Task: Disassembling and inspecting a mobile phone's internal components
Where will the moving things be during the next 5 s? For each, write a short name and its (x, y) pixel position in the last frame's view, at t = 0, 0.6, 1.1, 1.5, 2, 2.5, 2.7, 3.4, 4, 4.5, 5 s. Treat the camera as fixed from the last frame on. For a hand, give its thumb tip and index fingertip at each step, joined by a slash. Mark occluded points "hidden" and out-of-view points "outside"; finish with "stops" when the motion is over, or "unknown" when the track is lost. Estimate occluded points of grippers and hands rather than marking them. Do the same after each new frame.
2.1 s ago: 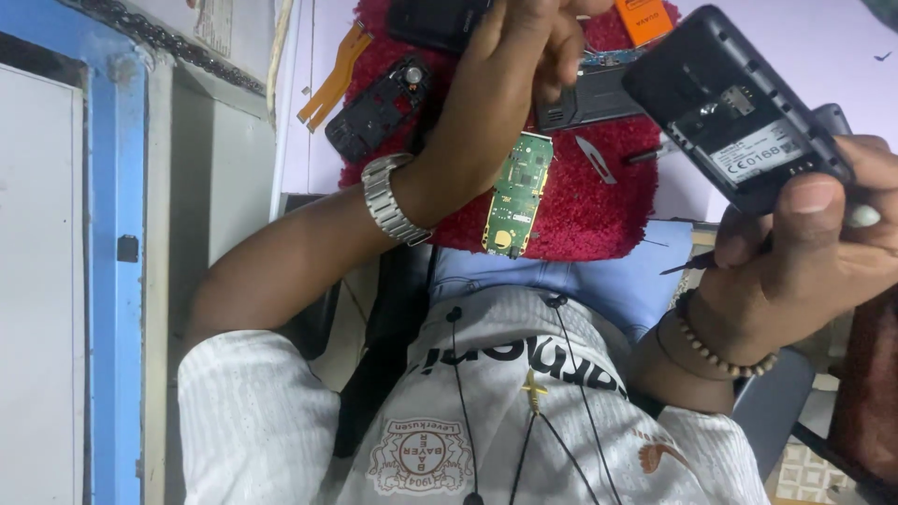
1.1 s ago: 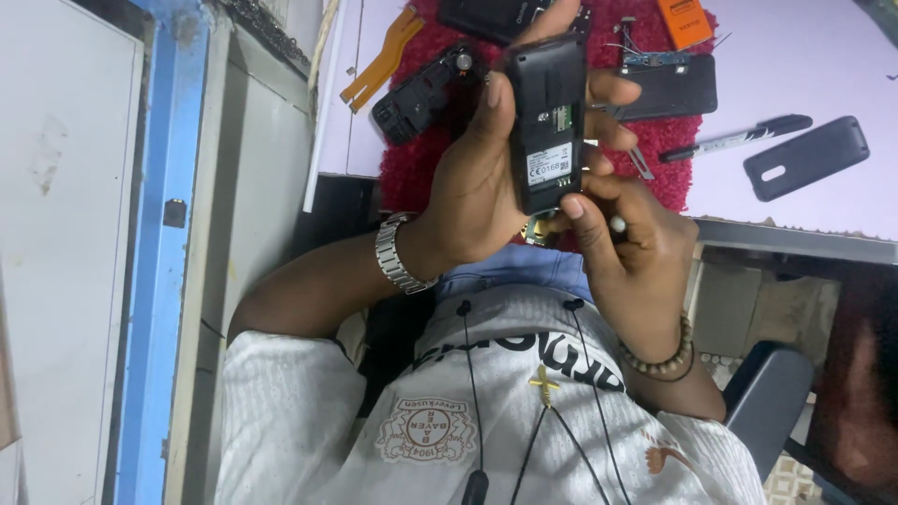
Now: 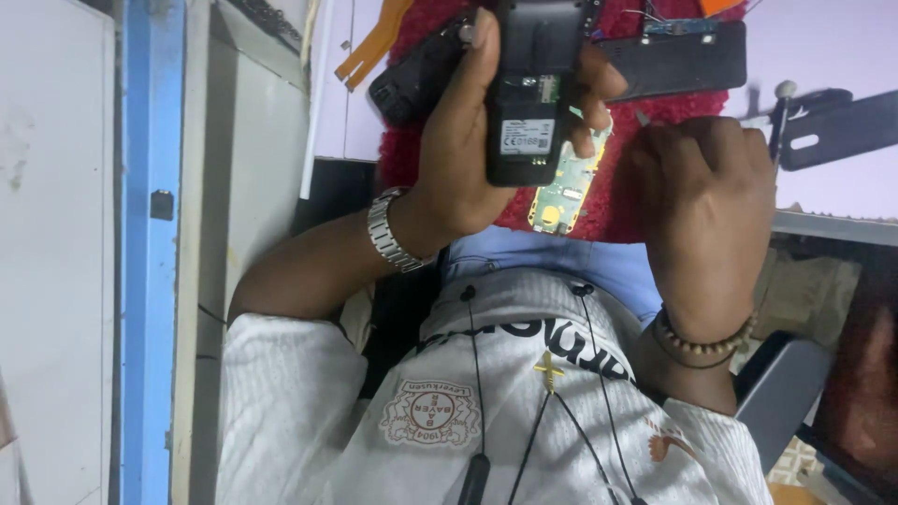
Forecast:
black phone body with screen and circuit board: (535, 87) (546, 113) (545, 110) (546, 116) (561, 128) (548, 120) (552, 123) (555, 132) (571, 152) (563, 139) (555, 133)
small metal blade: (644, 121) (704, 104) (592, 195) (571, 196) (567, 197) (558, 196) (575, 191) (581, 198) (580, 200) (577, 194) (574, 192)
precision screwdriver with pale cap: (777, 140) (856, 136) (856, 136) hidden hidden hidden hidden hidden hidden hidden hidden
left hand: (481, 19)/(599, 64) (493, 34)/(610, 11) (498, 37)/(617, 103) (507, 50)/(617, 120) (524, 88)/(610, 44) (502, 51)/(607, 125) (507, 55)/(610, 36) (509, 57)/(625, 54) (525, 133)/(625, 81) (525, 120)/(600, 68) (530, 115)/(542, 71)
right hand: (644, 139)/(654, 135) (725, 126)/(721, 124) (619, 200)/(614, 201) (598, 204)/(594, 204) (577, 212)/(577, 208) (582, 200)/(581, 200) (601, 198)/(597, 198) (602, 211)/(599, 209) (597, 215)/(593, 215) (595, 199)/(591, 201) (594, 193)/(591, 189)

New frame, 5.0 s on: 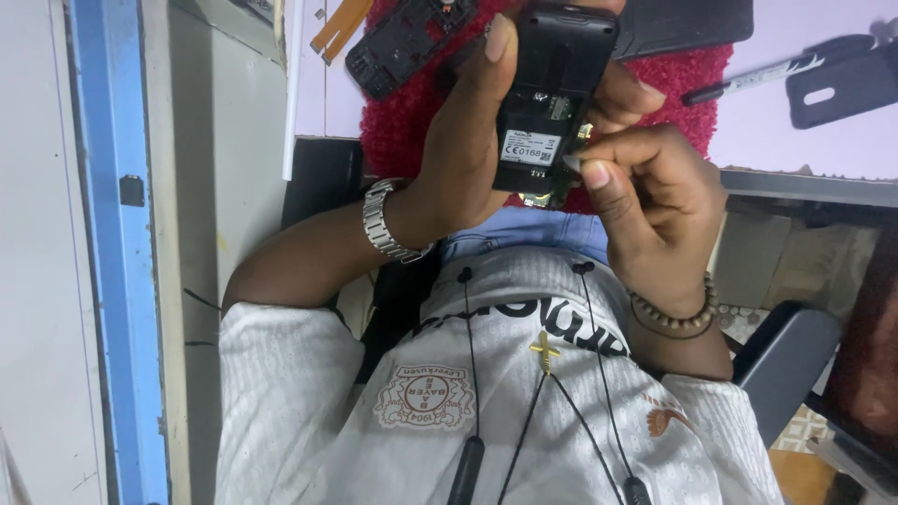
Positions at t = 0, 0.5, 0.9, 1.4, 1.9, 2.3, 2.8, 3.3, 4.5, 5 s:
black phone body with screen and circuit board: (553, 98) (552, 95) (547, 92) (549, 92) (538, 98) (546, 96) (536, 106) (541, 107) (545, 95) (554, 102)
small metal blade: (572, 161) (572, 157) (580, 154) (578, 142) (572, 142) (577, 145) (561, 137) (567, 144) (565, 142) (609, 116)
left hand: (525, 79)/(537, 29) (572, 141)/(506, 22) (493, 19)/(608, 64) (493, 57)/(570, 40) (468, 68)/(544, 19) (547, 115)/(490, 47) (483, 120)/(564, 33) (487, 79)/(562, 32) (511, 74)/outside (555, 120)/(505, 39)
right hand: (595, 162)/(592, 158) (595, 156)/(591, 153) (598, 165)/(593, 166) (598, 151)/(597, 152) (594, 148)/(591, 153) (599, 147)/(596, 158) (576, 157)/(574, 144) (587, 144)/(585, 153) (585, 144)/(582, 153) (635, 125)/(626, 133)

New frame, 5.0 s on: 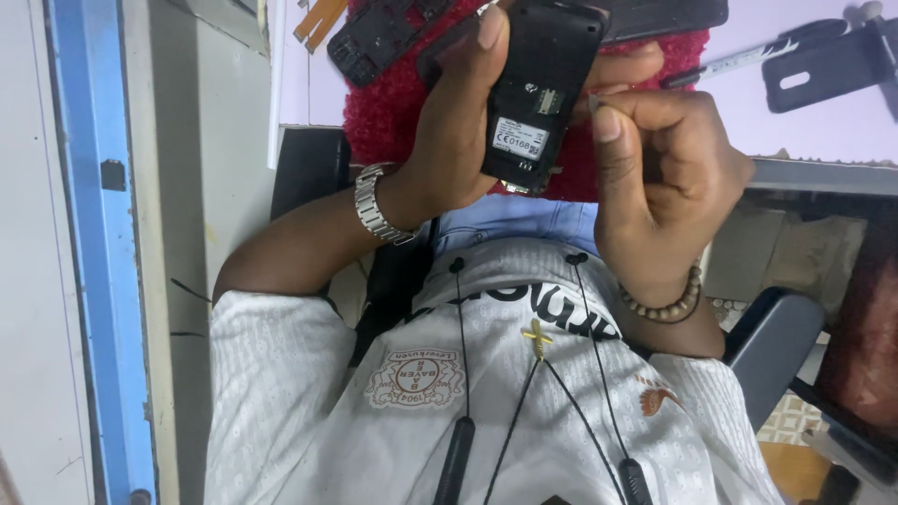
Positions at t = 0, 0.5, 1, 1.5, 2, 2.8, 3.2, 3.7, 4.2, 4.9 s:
black phone body with screen and circuit board: (542, 94) (541, 105) (538, 95) (530, 86) (469, 61) (478, 70) (494, 94) (478, 78) (477, 64) (538, 64)
small metal blade: (592, 104) (574, 112) (574, 110) (577, 104) (511, 145) (505, 145) (499, 164) (500, 152) (500, 139) (566, 128)
left hand: (544, 113)/(491, 31) (487, 46)/(570, 16) (489, 51)/outside (502, 67)/(512, 9) outside/(521, 17) (429, 1)/(521, 37) (473, 19)/(543, 48) (429, 2)/(520, 40) (460, 19)/(518, 64) (522, 28)/outside
right hand: (617, 112)/(610, 121) (585, 124)/(583, 127) (592, 117)/(589, 121) (601, 121)/(590, 112) (520, 161)/(521, 142) (511, 149)/(526, 149) (508, 152)/(521, 162) (504, 154)/(518, 162) (502, 142)/(524, 170) (563, 105)/(572, 120)

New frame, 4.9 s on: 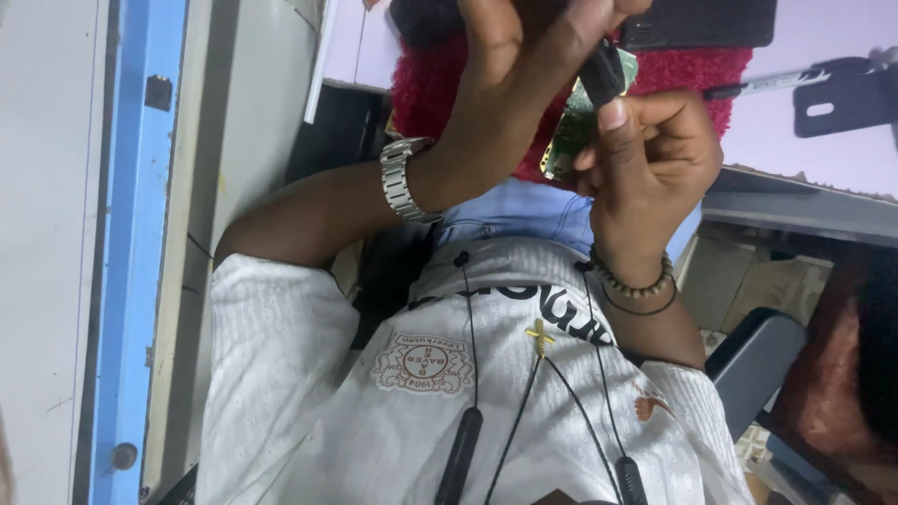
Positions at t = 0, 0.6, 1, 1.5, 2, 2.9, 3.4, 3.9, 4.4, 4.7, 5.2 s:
black phone body with screen and circuit board: (600, 63) (619, 26) (631, 64) (630, 79) (643, 83) (625, 49) (642, 62) (644, 77) (661, 60) (646, 55) (646, 71)
black phone front cover with white keypad backing: (589, 70) (617, 28) (633, 65) (630, 81) (645, 83) (625, 50) (641, 61) (642, 78) (644, 61) (626, 50) (621, 62)
small metal blade: (620, 127) (689, 124) (651, 132) (630, 147) (645, 135) (651, 114) (654, 101) (642, 126) (653, 98) hidden hidden
left hand: (595, 25)/outside (641, 123)/outside (647, 148)/(685, 44) (635, 151)/(682, 73) (637, 175)/(677, 73) (623, 117)/(629, 7) (641, 135)/(682, 55) (637, 159)/(680, 61) (637, 137)/(658, 14) (633, 106)/(623, 13) (630, 101)/(627, 34)
right hand: (618, 106)/(618, 123) (701, 140)/(698, 124) (677, 153)/(664, 136) (662, 158)/(639, 155) (669, 136)/(655, 140) (681, 111)/(659, 94) (671, 112)/(671, 103) (663, 121)/(665, 135) (679, 100)/(673, 101) (698, 92)/(697, 90) (706, 68)/(701, 43)

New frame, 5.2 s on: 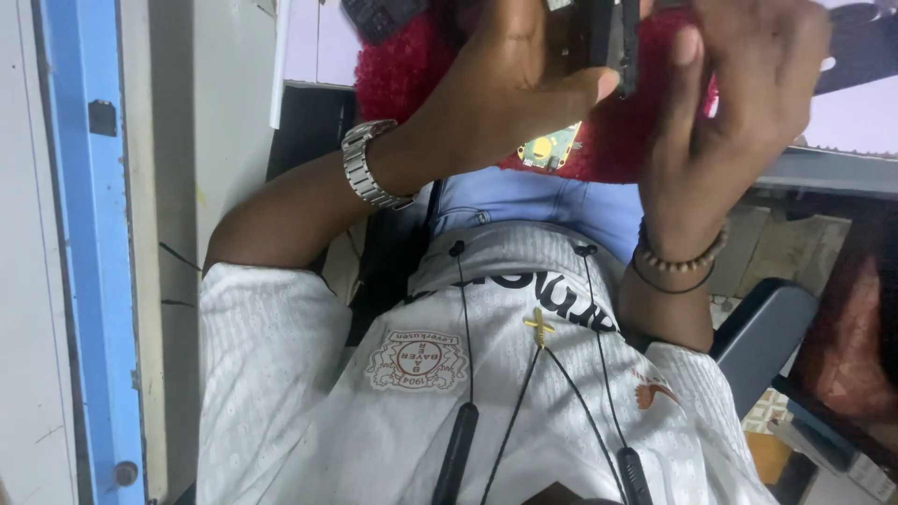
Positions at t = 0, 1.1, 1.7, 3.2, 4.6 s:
black phone body with screen and circuit board: (629, 39) (694, 9) (683, 12) (537, 9) (539, 28)
black phone front cover with white keypad backing: (595, 34) outside hidden outside outside
small metal blade: hidden hidden hidden (610, 92) (576, 114)
left hand: (615, 74)/outside outside outside outside outside/(593, 0)
right hand: (694, 33)/(689, 2) (727, 30)/(723, 5) (711, 51)/(719, 9) (636, 93)/(634, 100) (599, 116)/(597, 133)

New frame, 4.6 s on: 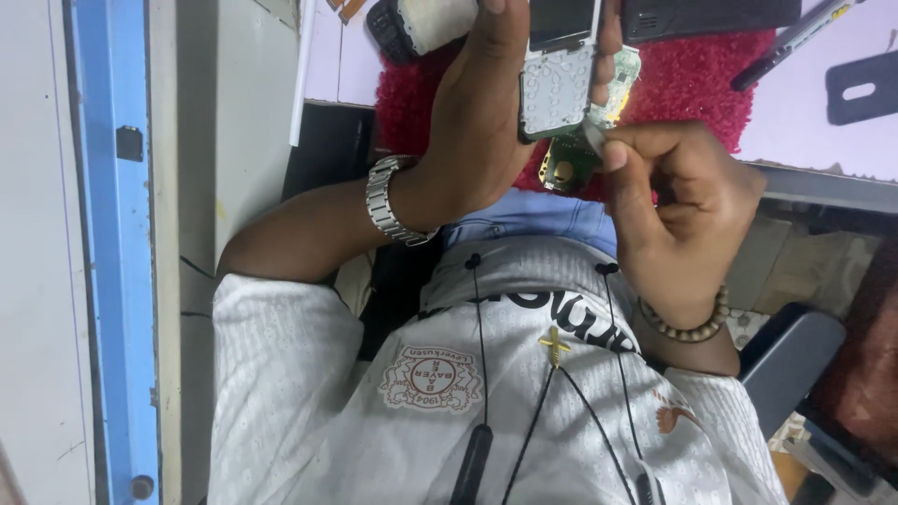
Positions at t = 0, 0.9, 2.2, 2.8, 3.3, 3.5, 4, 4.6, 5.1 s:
black phone body with screen and circuit board: (558, 56) (545, 54) (572, 15) outside (614, 28) (628, 51) (608, 87) (615, 85) (637, 100)
small metal blade: (593, 136) (590, 137) (629, 123) (724, 83) (756, 72) (719, 104) (700, 96) (687, 86) (683, 97)
left hand: outside/(613, 27) outside/(603, 26) (535, 61)/outside (526, 25)/outside outside/(681, 5) (570, 4)/(671, 61) (537, 132)/(569, 49) (551, 87)/(564, 103) (570, 54)/(668, 146)
right hand: (617, 139)/(614, 154) (620, 131)/(614, 140) (647, 137)/(649, 142) (729, 96)/(725, 103) (779, 89)/(779, 94) (751, 116)/(753, 112) (735, 108)/(724, 107) (715, 107)/(694, 112) (712, 108)/(702, 99)

